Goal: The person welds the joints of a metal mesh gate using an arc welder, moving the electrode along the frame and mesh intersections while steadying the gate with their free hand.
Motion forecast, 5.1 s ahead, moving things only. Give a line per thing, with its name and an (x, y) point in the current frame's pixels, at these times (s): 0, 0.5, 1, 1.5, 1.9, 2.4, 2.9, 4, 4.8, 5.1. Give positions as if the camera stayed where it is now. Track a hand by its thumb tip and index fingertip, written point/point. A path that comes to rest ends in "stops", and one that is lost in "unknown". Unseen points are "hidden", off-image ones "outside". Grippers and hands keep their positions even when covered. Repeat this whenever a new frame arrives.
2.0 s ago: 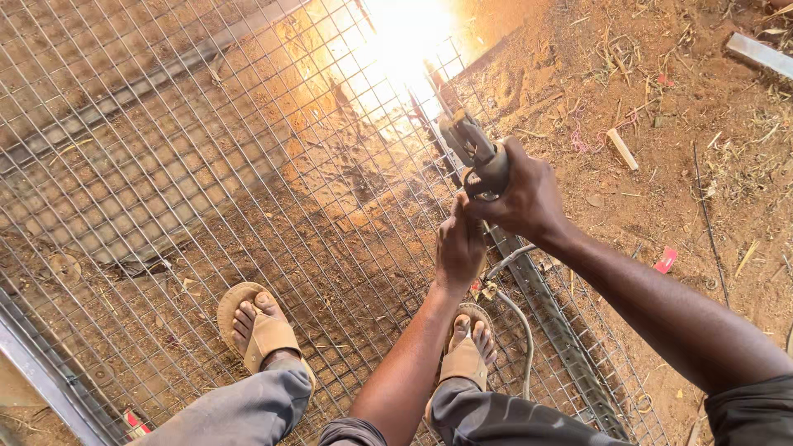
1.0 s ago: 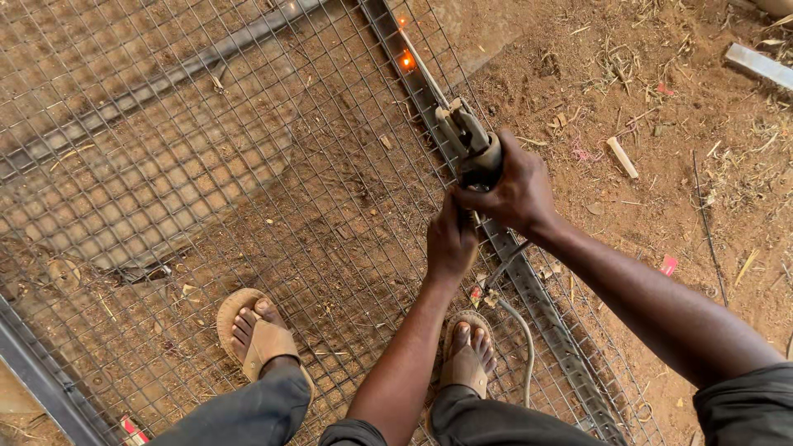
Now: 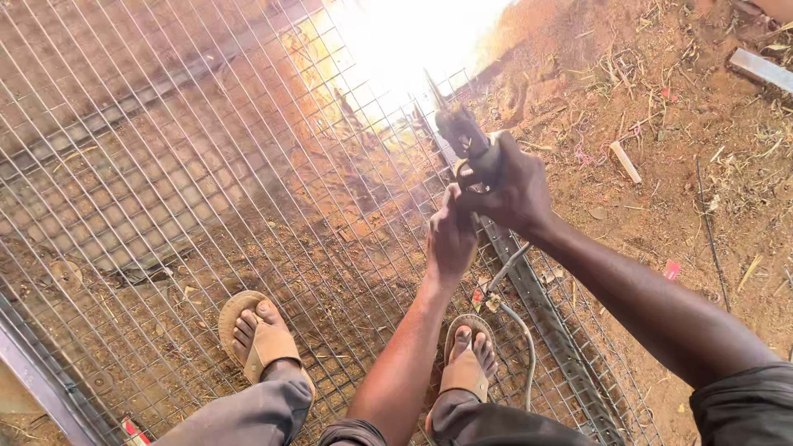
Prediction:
welding electrode holder with rod: (472, 145) (469, 138) (461, 130) (463, 129) (464, 124) (465, 123) (464, 120) (453, 101) (446, 82) (444, 80)
left hand: (463, 203)/(466, 194) (459, 192)/(463, 188) (455, 184)/(455, 177) (455, 182)/(452, 173) (456, 177)/(457, 172) (455, 178)/(459, 179) (453, 176)/(458, 175) (446, 156)/(449, 148) (434, 144)/(435, 138) (433, 140)/(438, 140)
right hand: (457, 197)/(487, 156) (452, 185)/(478, 148) (446, 176)/(470, 139) (452, 175)/(479, 143) (450, 174)/(478, 140) (452, 172)/(479, 143) (447, 169)/(478, 133) (438, 147)/(464, 112) (430, 128)/(453, 91) (432, 130)/(456, 95)

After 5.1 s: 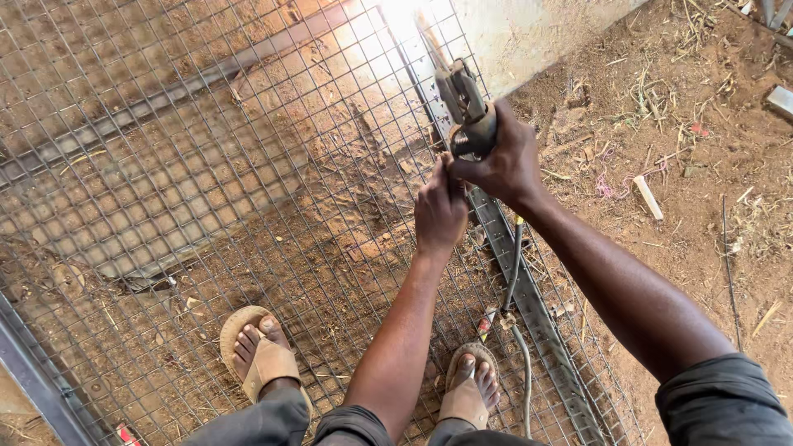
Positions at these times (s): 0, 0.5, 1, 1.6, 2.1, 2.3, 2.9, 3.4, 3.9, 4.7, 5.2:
welding electrode holder with rod: (470, 108) (474, 113) (462, 115) (537, 100) outside outside (430, 95) (422, 95) (419, 89) (425, 89) (426, 91)
left hand: (453, 168)/(458, 166) (453, 171)/(457, 169) (446, 173)/(451, 169) (497, 167)/(498, 176) (564, 30)/(569, 40) (493, 75)/(497, 75) (408, 154)/(414, 146) (398, 148)/(404, 143) (392, 132)/(402, 126) stops
right hand: (453, 159)/(481, 125) (450, 158)/(476, 121) (431, 150)/(461, 112) (483, 148)/(540, 107) (556, 16)/outside (477, 59)/outside (399, 124)/(433, 102) (391, 125)/(426, 98) (391, 128)/(429, 105) (389, 126)/(427, 106) (385, 117)/(423, 96)

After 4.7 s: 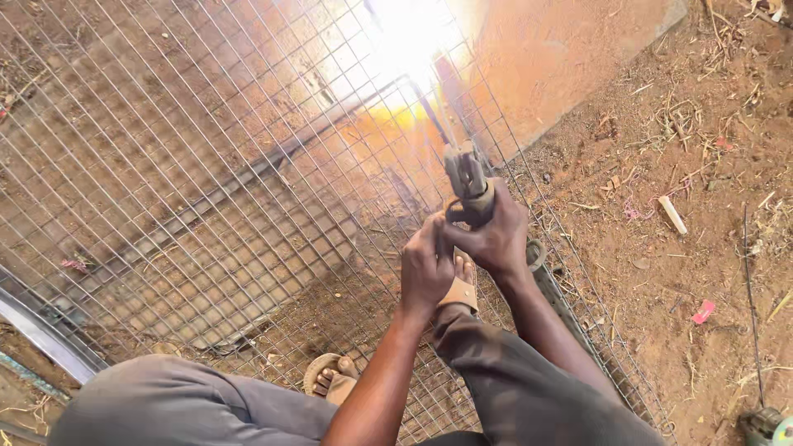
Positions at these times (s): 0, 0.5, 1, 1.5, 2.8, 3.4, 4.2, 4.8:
welding electrode holder with rod: (470, 182) (471, 186) (459, 163) (460, 160) (473, 156) (472, 156) (470, 158) (468, 151)
left hand: (442, 233)/(446, 218) (443, 231)/(446, 215) (434, 215)/(436, 204) (431, 217)/(436, 200) (446, 211)/(440, 200) (442, 215)/(438, 201) (444, 213)/(439, 205) (440, 203)/(436, 183)
right hand: (440, 221)/(473, 196) (437, 216)/(469, 189) (430, 200)/(459, 175) (429, 198)/(456, 170) (439, 194)/(464, 169) (437, 195)/(462, 166) (437, 197)/(467, 170) (433, 187)/(459, 152)

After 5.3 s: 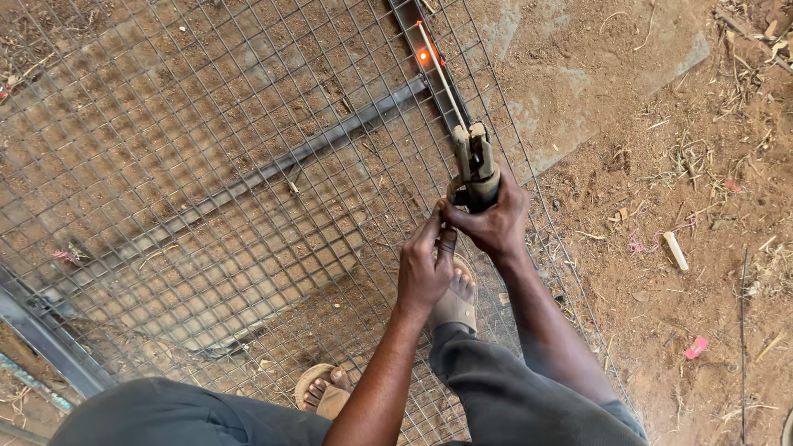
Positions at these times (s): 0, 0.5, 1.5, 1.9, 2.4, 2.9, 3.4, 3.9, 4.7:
welding electrode holder with rod: (476, 166) (475, 162) (470, 143) (460, 138) (461, 137) (461, 136) (470, 126) (456, 110) (509, 119)
left hand: (450, 228)/(443, 201) (452, 226)/(443, 199) (476, 236)/(438, 188) (470, 233)/(431, 187) (470, 232)/(433, 186) (470, 231)/(432, 180) (480, 237)/(436, 178) (474, 228)/(427, 169) (465, 229)/(433, 174)
right hand: (444, 201)/(470, 175) (444, 199)/(473, 175) (442, 182)/(469, 154) (431, 177)/(460, 150) (430, 176)/(466, 152) (433, 175)/(467, 149) (438, 167)/(469, 138) (429, 153)/(454, 125) (489, 112)/(500, 105)

